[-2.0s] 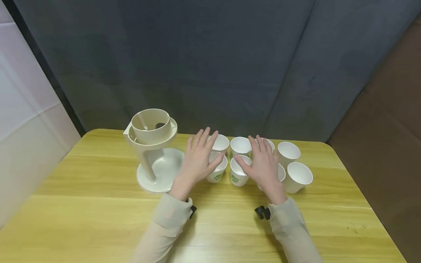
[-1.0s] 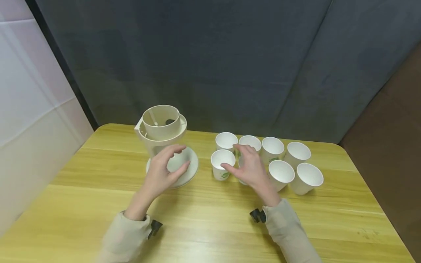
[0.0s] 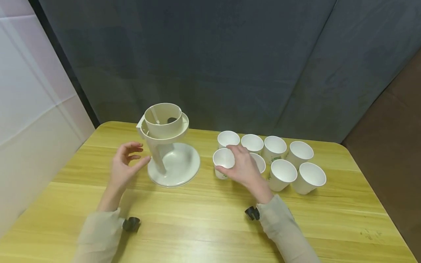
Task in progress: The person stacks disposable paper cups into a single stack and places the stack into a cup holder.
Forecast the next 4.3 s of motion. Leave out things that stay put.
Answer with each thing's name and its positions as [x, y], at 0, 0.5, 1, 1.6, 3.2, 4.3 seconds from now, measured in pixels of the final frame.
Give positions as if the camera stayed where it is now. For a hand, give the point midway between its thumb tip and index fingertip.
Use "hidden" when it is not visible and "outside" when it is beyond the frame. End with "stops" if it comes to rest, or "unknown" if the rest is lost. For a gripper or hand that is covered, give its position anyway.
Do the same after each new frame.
cream plastic cup holder: [165, 141] [165, 140] [165, 141] [164, 144] [163, 153] [163, 152]
white paper cup with green logo: [224, 163] [223, 163] [222, 164] [222, 170] [237, 192] [240, 193]
left hand: [137, 151] [148, 146] [149, 145] [148, 149] [147, 157] [143, 164]
right hand: [213, 157] [213, 158] [212, 159] [211, 167] [226, 189] [254, 180]

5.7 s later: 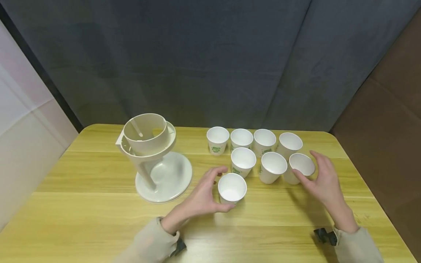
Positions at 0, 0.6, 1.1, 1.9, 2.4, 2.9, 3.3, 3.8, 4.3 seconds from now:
white paper cup with green logo: [232, 190] [232, 189] [232, 189] [232, 189] [231, 189] [231, 189] [227, 192] [224, 194] [226, 198]
white paper cup with green logo: [299, 167] [299, 168] [299, 168] [299, 184] [290, 192] [263, 183] [240, 176] [234, 182] [231, 185]
right hand: [292, 161] [291, 163] [291, 164] [289, 182] [281, 189] [254, 180] [232, 175] [225, 182] [220, 187]

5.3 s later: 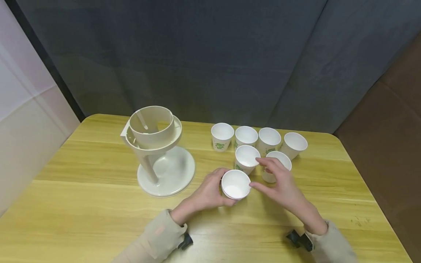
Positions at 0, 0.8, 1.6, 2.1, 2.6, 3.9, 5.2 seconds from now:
white paper cup with green logo: [278, 164] [278, 164] [278, 165] [281, 166] [282, 165] [245, 173] [239, 182]
right hand: [244, 173] [270, 161] [268, 163] [269, 162] [269, 163] [232, 174] [226, 182]

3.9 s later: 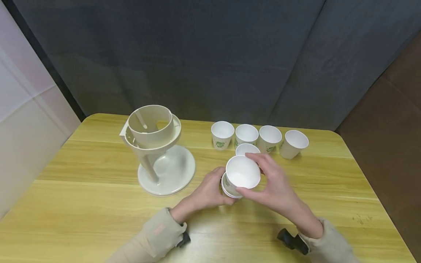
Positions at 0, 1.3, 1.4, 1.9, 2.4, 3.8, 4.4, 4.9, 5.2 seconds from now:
white paper cup with green logo: [241, 175] [236, 182] stops
white paper cup with green logo: [247, 150] [247, 150] [247, 150] [247, 150] [247, 150] [247, 156] [249, 156] [255, 159] [259, 161]
right hand: [232, 173] [226, 181] [226, 181] [237, 166] [243, 156] [237, 155] [239, 156] [245, 158] [249, 160]

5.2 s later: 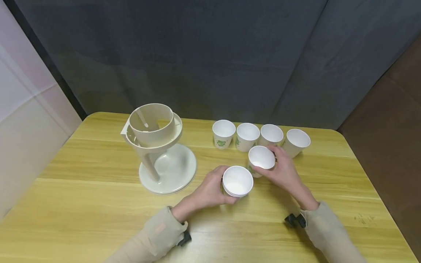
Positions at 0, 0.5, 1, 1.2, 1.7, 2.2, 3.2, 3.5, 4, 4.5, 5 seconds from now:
white paper cup with green logo: [237, 180] [237, 180] [238, 180] [237, 180] [238, 180] [235, 181] [230, 182] [227, 183] hidden hidden hidden
white paper cup with green logo: [261, 160] [269, 168] [273, 178] [273, 182] [275, 186] [278, 179] [252, 169] [245, 171] [239, 178] stops
right hand: [251, 159] [258, 166] [263, 177] [263, 180] [264, 184] [267, 176] [241, 168] [234, 171] [228, 178] [226, 180] [244, 169]

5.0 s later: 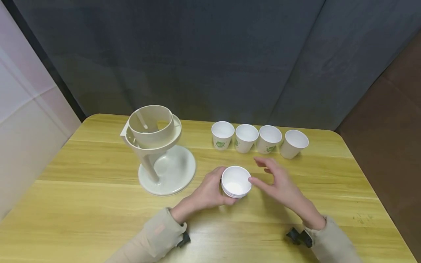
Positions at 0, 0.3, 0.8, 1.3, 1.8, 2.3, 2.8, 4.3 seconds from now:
white paper cup with green logo: [295, 143] [295, 143] [295, 143] [294, 142] [294, 143] [294, 143] [295, 144] [283, 171]
right hand: [243, 169] [269, 157] [291, 140] [286, 136] [287, 136] [286, 136] [288, 139] [273, 166]

